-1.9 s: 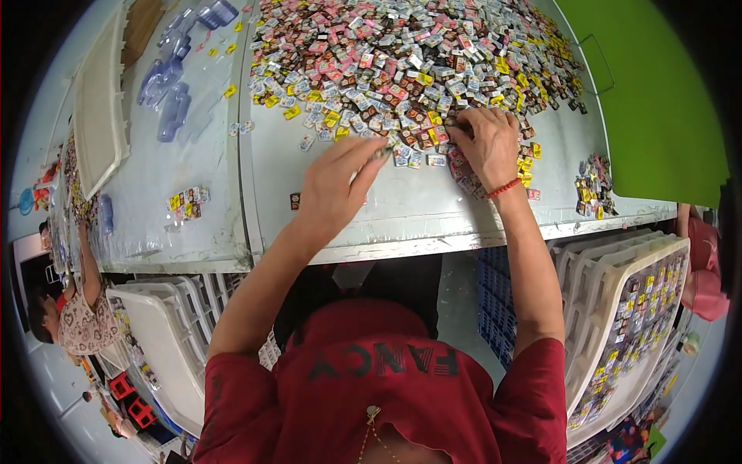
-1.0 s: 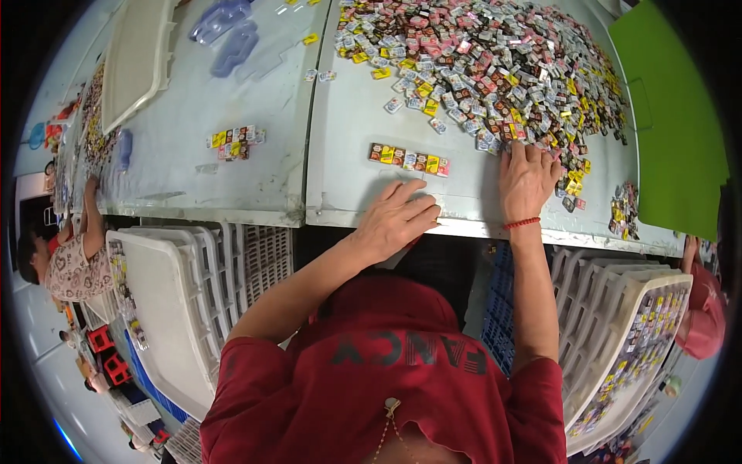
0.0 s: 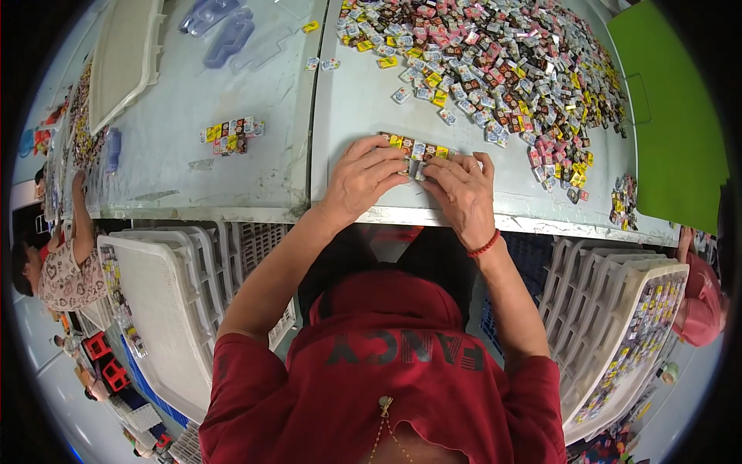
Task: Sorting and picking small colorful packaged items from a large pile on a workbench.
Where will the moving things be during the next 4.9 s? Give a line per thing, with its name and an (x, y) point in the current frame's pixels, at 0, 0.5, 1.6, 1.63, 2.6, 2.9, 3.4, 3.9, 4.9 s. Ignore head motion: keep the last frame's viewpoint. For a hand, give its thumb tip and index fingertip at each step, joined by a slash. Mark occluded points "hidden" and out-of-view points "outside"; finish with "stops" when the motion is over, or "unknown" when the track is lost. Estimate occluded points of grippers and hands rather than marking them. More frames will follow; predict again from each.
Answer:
left hand: (401, 179)/(401, 165) (394, 171)/(395, 162) (411, 179)/(412, 134) (410, 179)/(410, 135) (402, 178)/(407, 140) (403, 177)/(409, 140) (402, 176)/(408, 139) (403, 178)/(408, 142) (411, 174)/(405, 130)
right hand: (429, 182)/(430, 168) (420, 178)/(419, 167) (512, 139)/(520, 129) (512, 138)/(521, 127) (547, 133)/(557, 124) (542, 125)/(550, 118) (536, 114)/(540, 111) (563, 111)/(572, 106) (489, 175)/(496, 162)

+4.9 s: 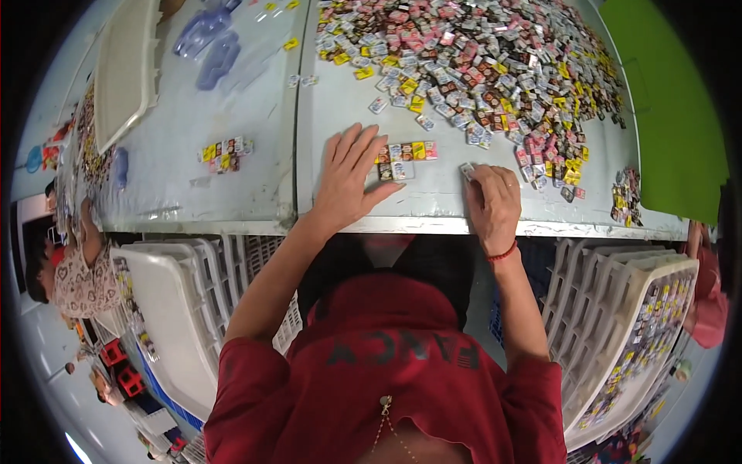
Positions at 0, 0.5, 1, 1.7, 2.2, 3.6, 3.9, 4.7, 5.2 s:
clear plastic blister tray: (400, 155) (400, 155) (400, 155) (400, 155) (400, 155) (388, 162) (377, 159) (223, 155) (223, 155)
small dark packet: (385, 172) (385, 172) (385, 172) (385, 172) (385, 172) (379, 176) (367, 173) (216, 168) (216, 168)
small white packet: (398, 171) (398, 171) (398, 171) (398, 171) (398, 171) (391, 176) (377, 174) (220, 167) (220, 167)
small white and blue packet: (467, 171) (454, 177) (450, 182) stops
small black packet: (567, 194) (567, 194) (567, 194) (568, 196) (441, 183) (402, 177) (388, 176) (225, 164) (225, 164)
left hand: (394, 185)/(383, 143) (392, 190)/(398, 156) (380, 195)/(386, 175) (385, 188)/(386, 148) (401, 191)/(393, 148) (354, 155)/(350, 142) (334, 152)/(333, 139) (203, 128)/(199, 123) (243, 62)/(235, 63)
right hand: (474, 181)/(479, 168) (456, 193)/(458, 179) (512, 206)/(519, 200) (561, 204)/(568, 192) (449, 190)/(452, 177) (432, 159)/(446, 142) (428, 152)/(433, 137) (287, 144)/(292, 133) (288, 165)/(286, 153)

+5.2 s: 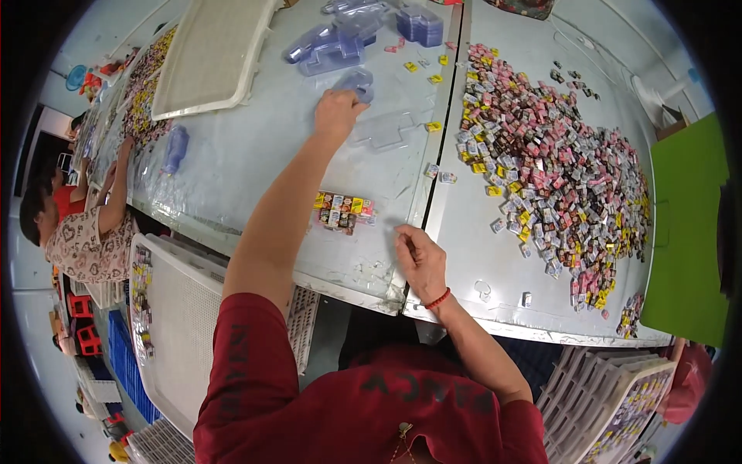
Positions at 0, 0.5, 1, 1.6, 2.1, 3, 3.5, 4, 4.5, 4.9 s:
clear plastic blister tray: (386, 130) (388, 116) (406, 127) (439, 150) (461, 202) (521, 281) stops
small yellow packet: hidden hidden hidden hidden (517, 231) (517, 231) (517, 231) (520, 235) (524, 239) (530, 244)
left hand: (365, 107)/(356, 104) (372, 130)/(371, 126) (452, 258)/(458, 255) (426, 152)/(418, 149) (431, 189)/(439, 185) (504, 234)/(508, 223) (511, 239)/(521, 225) (510, 243)/(524, 231) (516, 246)/(528, 232) (520, 244)/(530, 234)
right hand: (399, 242)/(400, 230) (392, 248)/(392, 237) (501, 322)/(506, 314) (516, 312)/(519, 307) (521, 299)/(526, 292) (528, 248)/(532, 246) (525, 256)/(532, 248) (520, 256)/(527, 245) (526, 262)/(531, 248) (529, 266)/(536, 253)

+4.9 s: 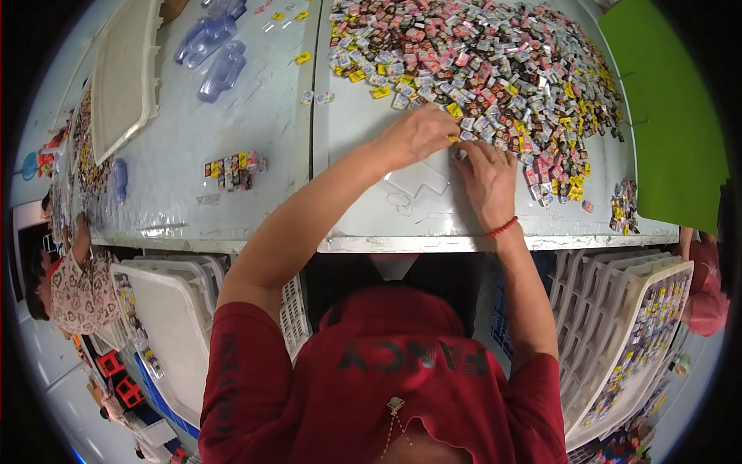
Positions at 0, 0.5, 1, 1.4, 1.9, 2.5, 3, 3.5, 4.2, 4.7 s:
clear plastic blister tray: (417, 181) (401, 177) (413, 183) (418, 176) (422, 184) stops
small yellow packet: (453, 139) (395, 156) (404, 176) stops
small white and blue packet: (460, 153) (414, 171) (407, 172) (401, 172) (393, 172) stops
small brown packet: hidden hidden hidden hidden hidden hidden (401, 36) (373, 166) (360, 178) (360, 178)
left hand: (442, 142)/(451, 128) (388, 163)/(397, 151) (396, 187)/(402, 169) (398, 204)/(400, 161) (378, 92)/(378, 67) (406, 56)/(406, 41) (398, 42)/(399, 38) (369, 138)/(370, 131) (349, 165)/(348, 151) (356, 193)/(361, 167)
right hand: (462, 164)/(464, 147) (421, 181)/(420, 163) (423, 192)/(418, 175) (400, 208)/(418, 172) (408, 98)/(410, 72) (418, 77)/(419, 61) (413, 70)/(420, 61) (409, 144)/(417, 133) (442, 145)/(447, 137) (437, 149)/(440, 132)

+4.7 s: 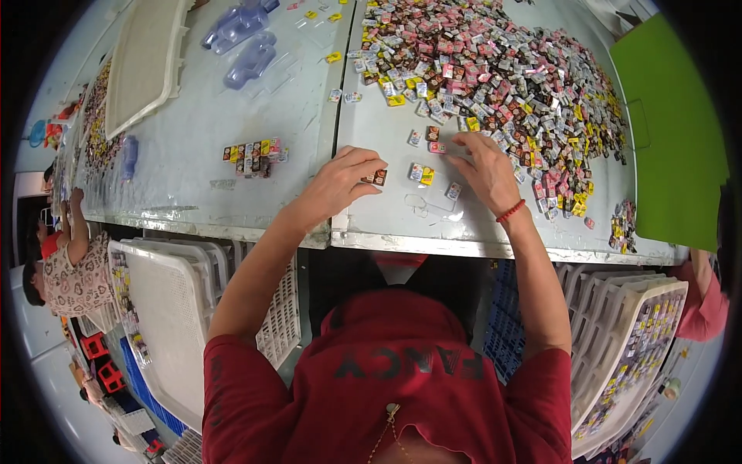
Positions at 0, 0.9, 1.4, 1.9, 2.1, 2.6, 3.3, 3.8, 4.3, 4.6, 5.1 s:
small white and blue packet: (453, 191) (453, 191) (450, 188) (443, 185) stops
small brown packet: (379, 176) (391, 174) (440, 186) (435, 184) stops
small pink packet: (436, 147) (468, 178) (471, 191) (465, 190) (460, 188) (457, 179) stops
small yellow packet: hidden hidden hidden hidden hidden hidden hidden hidden (532, 152) (483, 182) (465, 183)
left hand: (373, 191)/(381, 166) (391, 183)/(394, 170) (435, 194)/(442, 181) (426, 190)/(436, 179) (426, 189)/(435, 179) (429, 188)/(435, 176) (434, 210)/(450, 170) (424, 222)/(439, 183) (444, 218)/(459, 179) (442, 221)/(457, 184) unknown
right hand: (454, 156)/(458, 140) (464, 185)/(471, 173) (469, 199)/(475, 185) (463, 199)/(468, 184) (459, 196)/(463, 185) (456, 185)/(460, 177) (451, 209)/(465, 181) (531, 164)/(538, 159) (533, 161)/(536, 157) (482, 189)/(488, 173) (471, 189)/(475, 177)

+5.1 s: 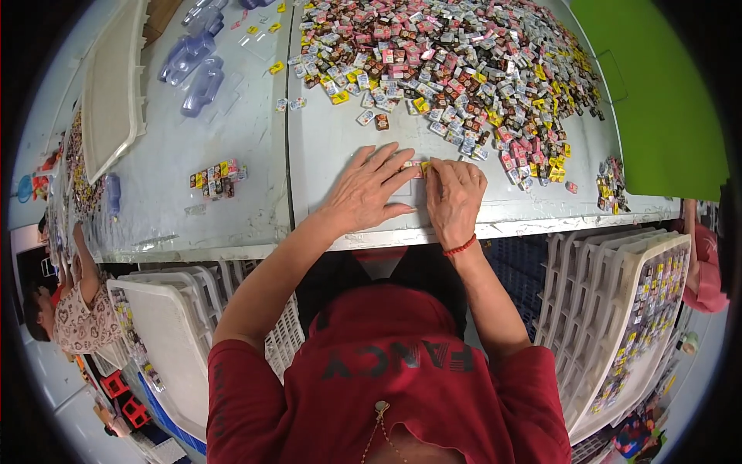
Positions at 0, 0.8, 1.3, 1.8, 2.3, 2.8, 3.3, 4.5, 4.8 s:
small white packet: hidden (468, 163) (474, 166) (424, 175) (362, 189) (372, 191) (381, 184) (377, 189) (377, 189)
small brown packet: hidden hidden hidden hidden (451, 136) (382, 188) (391, 185) stops
right hand: (432, 172)/(433, 159) (468, 172)/(476, 162) (479, 174)/(487, 164) (461, 119)/(462, 114) (459, 141)/(453, 128) (389, 187)/(391, 180) (400, 191)/(398, 182) (504, 130)/(510, 128) (493, 131)/(497, 125)

